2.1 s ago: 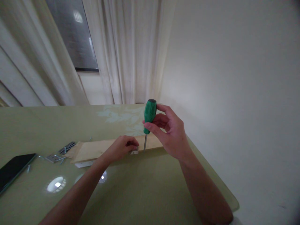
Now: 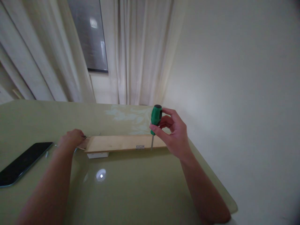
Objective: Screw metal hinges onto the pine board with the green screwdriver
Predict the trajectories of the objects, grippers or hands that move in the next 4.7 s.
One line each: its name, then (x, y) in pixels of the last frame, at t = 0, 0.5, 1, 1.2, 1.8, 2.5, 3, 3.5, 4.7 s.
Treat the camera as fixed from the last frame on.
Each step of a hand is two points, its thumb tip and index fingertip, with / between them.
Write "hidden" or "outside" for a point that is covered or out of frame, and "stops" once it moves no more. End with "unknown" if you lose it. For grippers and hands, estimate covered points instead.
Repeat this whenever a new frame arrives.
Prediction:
green screwdriver: (155, 123) (157, 121) (152, 125) (156, 123) (163, 123) (163, 162) (163, 136) (168, 135) (169, 135)
small metal hinge: (140, 147) (140, 147) (140, 147) (140, 147) (143, 134) (146, 136) (141, 139) (141, 148) (140, 147)
right hand: (151, 127)/(158, 110) (153, 126)/(160, 111) (147, 127)/(150, 115) (150, 124)/(154, 114) (160, 126)/(157, 114) (149, 150)/(147, 147) (148, 134)/(149, 127) (151, 132)/(151, 125) (154, 129)/(154, 128)

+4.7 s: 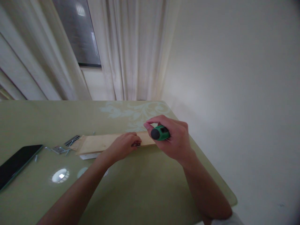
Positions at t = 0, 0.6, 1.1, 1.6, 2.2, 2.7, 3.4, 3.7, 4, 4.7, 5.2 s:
green screwdriver: (165, 133) (164, 134) (164, 134) (164, 134) (165, 134) (168, 135) (144, 158) (144, 161) (149, 158) (151, 157) (151, 162)
small metal hinge: (136, 144) (136, 144) (136, 144) hidden hidden hidden (132, 167) (135, 160) (137, 158) (137, 159) (135, 159)
left hand: (135, 146)/(138, 147) (136, 146)/(139, 145) (137, 146)/(140, 144) (138, 146)/(141, 144) (134, 160)/(139, 160) (129, 160)/(135, 160) (127, 169)/(127, 169) (132, 161)/(131, 162) (134, 160)/(134, 160) (135, 161)/(136, 158) (134, 160)/(136, 154)
right hand: (148, 127)/(147, 126) (147, 128)/(147, 127) (146, 128)/(147, 127) (147, 128)/(147, 127) (147, 129)/(148, 127) (164, 127)/(156, 128) (135, 167)/(136, 161) (136, 168)/(136, 165) (137, 163)/(140, 161) (138, 162)/(142, 159) (138, 165)/(140, 162)

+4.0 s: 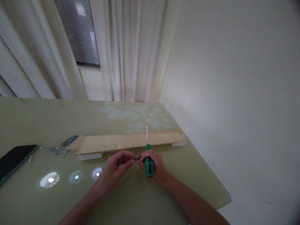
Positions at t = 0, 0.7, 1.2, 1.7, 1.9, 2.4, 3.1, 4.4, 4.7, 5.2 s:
green screwdriver: (149, 158) (152, 157) (151, 162) (150, 166) (149, 166) (152, 166) (155, 162) (157, 154) (156, 155) (156, 160)
left hand: (134, 160)/(134, 160) (136, 161)/(136, 159) (135, 161)/(136, 155) (135, 159)/(136, 153) (134, 159)/(135, 153) (135, 164)/(136, 155) (134, 161)/(136, 159) (137, 165)/(139, 159) (137, 165)/(139, 160) (136, 167)/(139, 163)
right hand: (137, 163)/(141, 161) (139, 162)/(142, 159) (139, 165)/(141, 162) (141, 165)/(138, 161) (139, 166)/(137, 162) (139, 166)/(140, 162) (140, 164)/(144, 162) (139, 165)/(148, 154) (139, 165)/(148, 154) (140, 169)/(145, 159)

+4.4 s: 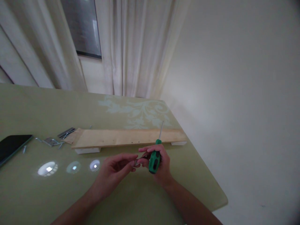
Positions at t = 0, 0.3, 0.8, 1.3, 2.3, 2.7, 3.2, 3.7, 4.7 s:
green screwdriver: (157, 154) (156, 154) (155, 159) (154, 159) (151, 157) (150, 158) (147, 161) (155, 158) (154, 152)
left hand: (136, 163)/(138, 157) (136, 163)/(138, 158) (134, 165)/(138, 161) (132, 166)/(138, 164) (131, 166)/(138, 165) (130, 163)/(136, 163) (134, 159)/(136, 160) (135, 163)/(133, 166) (132, 165)/(137, 160)
right hand: (138, 163)/(148, 153) (138, 164)/(148, 153) (138, 168)/(144, 158) (137, 170)/(143, 158) (138, 168)/(141, 157) (137, 165)/(139, 158) (136, 166)/(134, 159) (141, 163)/(145, 160) (140, 164)/(147, 154)

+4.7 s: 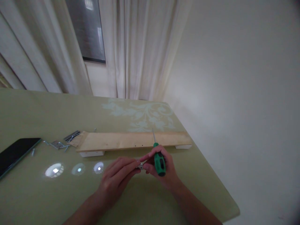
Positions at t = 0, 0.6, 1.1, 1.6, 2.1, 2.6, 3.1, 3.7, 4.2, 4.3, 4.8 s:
green screwdriver: (158, 156) (157, 155) (157, 156) (157, 155) (155, 156) (153, 156) (154, 155) (152, 154) (152, 154) (152, 154) (149, 159)
left hand: (136, 169)/(141, 163) (134, 168)/(141, 162) (134, 167)/(141, 162) (136, 167)/(141, 162) (136, 167)/(141, 163) (137, 165)/(141, 160) (136, 165)/(141, 160) (134, 166)/(140, 160) (132, 169)/(140, 161) (133, 168)/(140, 161) (136, 162)/(139, 162)
right hand: (143, 168)/(151, 158) (143, 169)/(150, 157) (143, 170)/(150, 158) (143, 169)/(150, 157) (143, 167)/(147, 157) (142, 164)/(145, 157) (142, 162)/(146, 156) (142, 163)/(146, 156) (141, 167)/(145, 156) (141, 168)/(145, 156) (143, 171)/(140, 161)

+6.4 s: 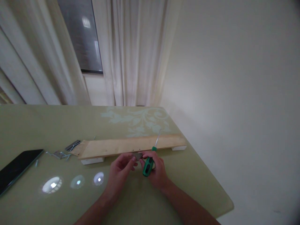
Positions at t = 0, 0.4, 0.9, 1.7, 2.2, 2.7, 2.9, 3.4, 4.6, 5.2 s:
green screwdriver: (151, 159) (151, 164) (150, 164) (149, 158) (146, 159) (146, 158) (146, 158) (147, 158) (159, 154) (172, 121)
small metal hinge: (137, 156) (137, 157) (136, 158) (136, 155) (136, 153) (136, 152) (136, 151) stops
left hand: (137, 158)/(135, 157) (126, 164)/(131, 158) (134, 171)/(139, 166) (133, 155)/(132, 154) (133, 157)/(133, 153) (131, 159)/(130, 156) (131, 160)/(130, 156) (132, 160)/(130, 155) (65, 154)/(66, 157) (122, 116)/(120, 117)
right hand: (141, 162)/(142, 157) (136, 169)/(142, 163) (139, 167)/(143, 164) (140, 160)/(141, 155) (139, 159)/(138, 154) (142, 158)/(138, 151) (141, 158)/(137, 150) (140, 158)/(137, 153) (147, 158)/(150, 149) (178, 113)/(162, 112)

